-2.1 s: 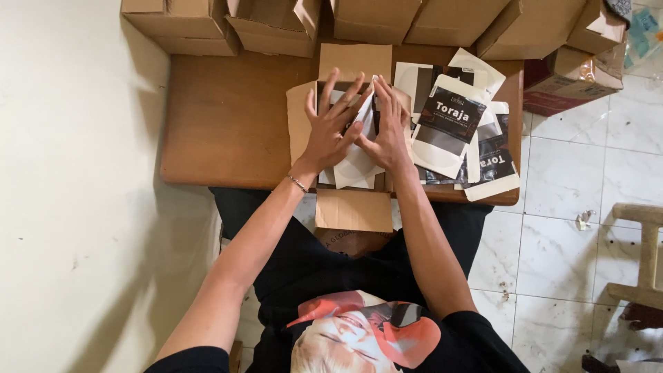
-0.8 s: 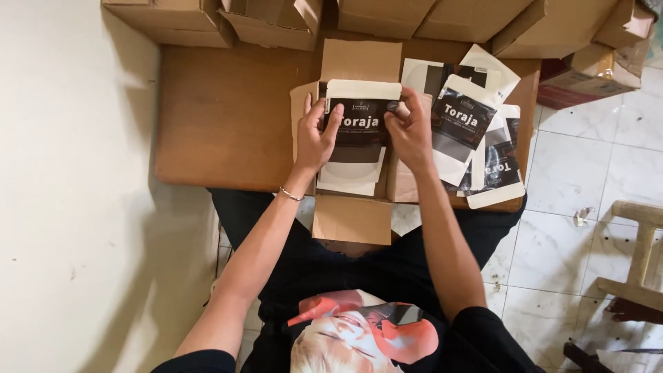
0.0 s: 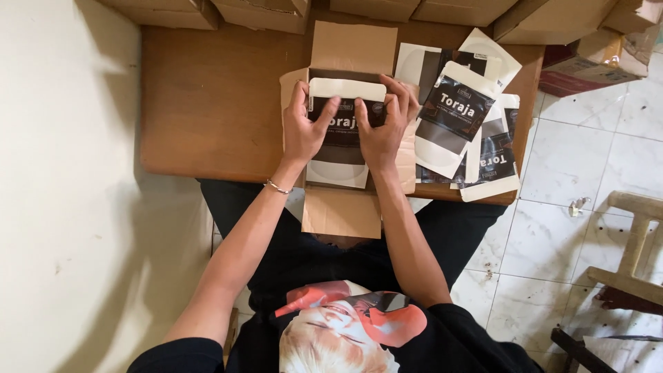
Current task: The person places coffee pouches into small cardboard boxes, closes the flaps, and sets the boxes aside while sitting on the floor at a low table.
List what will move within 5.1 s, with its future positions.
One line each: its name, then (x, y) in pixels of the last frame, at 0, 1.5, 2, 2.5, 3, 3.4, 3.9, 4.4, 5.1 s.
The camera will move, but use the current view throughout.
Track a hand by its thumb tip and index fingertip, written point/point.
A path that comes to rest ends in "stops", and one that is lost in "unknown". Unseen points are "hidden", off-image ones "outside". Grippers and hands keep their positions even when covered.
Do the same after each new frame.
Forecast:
stack of Toraja coffee pouches: (343, 132) (344, 135) (343, 136) (342, 137) (340, 135) (345, 137) (346, 120) (341, 112) (357, 79)
left hand: (344, 94)/(322, 99) (344, 99)/(321, 104) (336, 97)/(318, 103) (329, 95)/(316, 106) (343, 97)/(321, 102) (350, 102)/(324, 101) (336, 115)/(335, 97) (337, 123)/(318, 89) (342, 126)/(330, 94)
right hand: (358, 97)/(373, 107) (351, 100)/(370, 108) (355, 97)/(373, 106) (371, 98)/(373, 111) (352, 118)/(360, 107) (360, 150)/(370, 116) (376, 123)/(373, 111) (341, 169)/(349, 134) (370, 129)/(374, 111)

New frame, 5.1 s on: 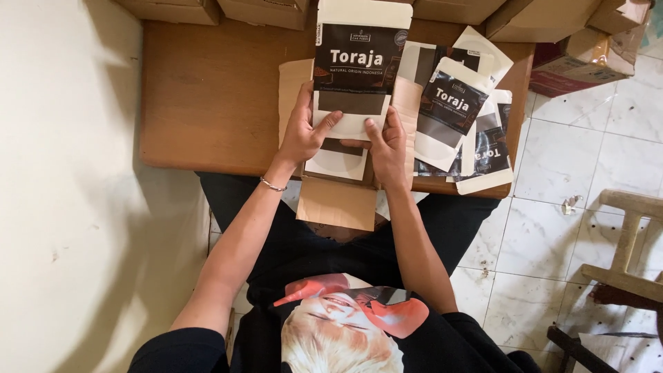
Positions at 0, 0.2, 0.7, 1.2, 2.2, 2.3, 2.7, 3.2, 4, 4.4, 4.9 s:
stack of Toraja coffee pouches: (357, 69) (357, 69) (353, 76) (354, 79) (352, 86) (352, 85) (346, 89) (364, 106) (347, 126) (348, 121) (344, 119)
left hand: (343, 114)/(331, 82) (335, 106)/(332, 83) (340, 111)/(339, 94) (345, 122)/(340, 100) (338, 112)/(341, 113) (330, 106)/(337, 113) (343, 115)/(319, 71) (340, 114)/(343, 98) (340, 135)/(316, 89) (344, 131)/(315, 87) (345, 127)/(321, 90)
right hand: (369, 120)/(373, 102) (357, 127)/(373, 102) (372, 119)/(368, 109) (355, 128)/(365, 111) (373, 117)/(365, 113) (380, 115)/(368, 102) (387, 118)/(378, 110) (380, 131)/(396, 114) (364, 138)/(377, 131) (357, 140)/(383, 106) (358, 139)/(367, 113)

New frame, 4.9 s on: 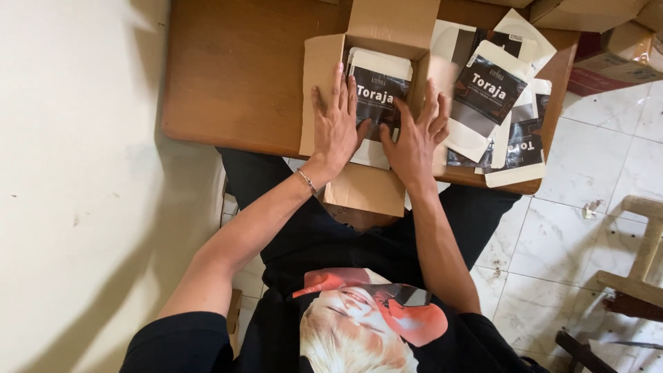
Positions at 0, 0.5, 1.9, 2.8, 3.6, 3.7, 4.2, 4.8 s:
left hand: (371, 115)/(350, 75) (364, 108)/(356, 76) (350, 117)/(357, 88) (327, 103)/(318, 75) (377, 148)/(396, 139) (377, 152)/(397, 140) (365, 127)/(380, 117) (351, 141)/(359, 131)
right hand: (384, 129)/(397, 102) (317, 128)/(318, 116) (323, 128)/(330, 124) (450, 168)/(461, 149) (361, 168)/(369, 158) (359, 171)/(369, 162) (387, 168)/(400, 151) (432, 178)/(464, 143)

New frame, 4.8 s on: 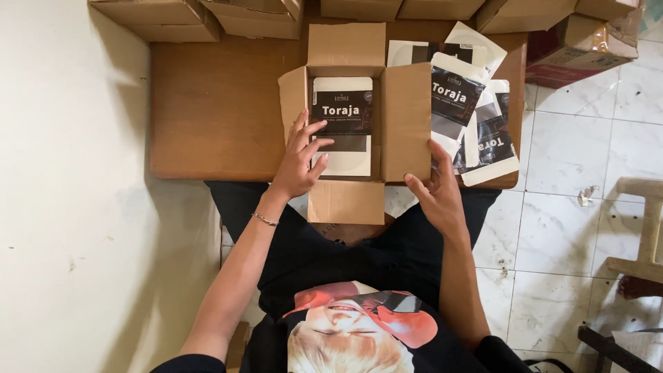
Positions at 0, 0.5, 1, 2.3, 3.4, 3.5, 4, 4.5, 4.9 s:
left hand: (327, 155)/(334, 144) (327, 155)/(329, 150) (325, 152)/(330, 147) (350, 124)/(325, 102) (318, 106)/(326, 94) (312, 104)/(325, 90) (327, 123)/(324, 88) stops
right hand: (408, 179)/(432, 140) (392, 195)/(381, 150) (379, 209)/(372, 155) (358, 197)/(369, 173) (375, 166)/(387, 145) (371, 165)/(390, 136) (368, 163)/(367, 142) (366, 151)/(370, 144) (364, 149)/(380, 119)

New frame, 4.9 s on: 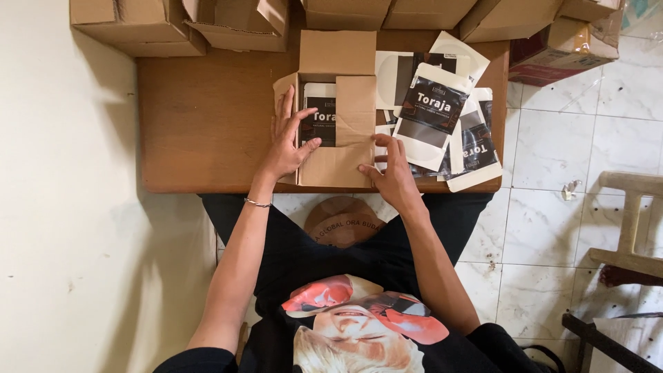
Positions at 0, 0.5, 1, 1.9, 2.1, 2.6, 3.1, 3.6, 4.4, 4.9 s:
left hand: (322, 138)/(318, 110) (342, 168)/(345, 144) (344, 171)/(347, 144) (292, 156)/(271, 130) (285, 151)/(268, 130) (286, 145)/(276, 115) (339, 164)/(340, 127) (342, 162)/(341, 131) (349, 161)/(344, 134) (336, 160)/(340, 131)
right hand: (359, 167)/(373, 137) (346, 185)/(314, 162) (337, 188)/(320, 160) (348, 170)/(359, 141) (348, 169)/(360, 139) (349, 168)/(360, 137) (352, 159)/(360, 139) (358, 94)/(379, 59) (373, 79)/(378, 55) (339, 119)/(384, 61)

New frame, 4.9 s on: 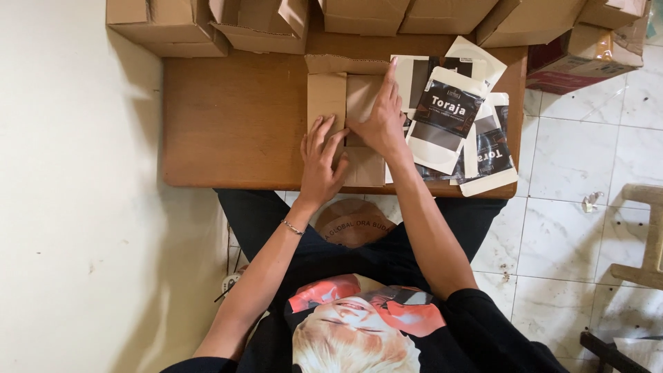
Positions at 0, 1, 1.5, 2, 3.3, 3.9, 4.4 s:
left hand: (343, 158)/(349, 130) (339, 149)/(340, 131) (322, 154)/(332, 131) (326, 156)/(334, 134) (346, 158)/(338, 144) (348, 159)/(339, 145) (355, 160)/(344, 137)
right hand: (348, 119)/(395, 63) (352, 127)/(367, 98) (359, 139)/(369, 101) (379, 123)/(370, 102) (350, 98)/(367, 30) (350, 72)/(376, 4) (364, 79)/(379, 51)

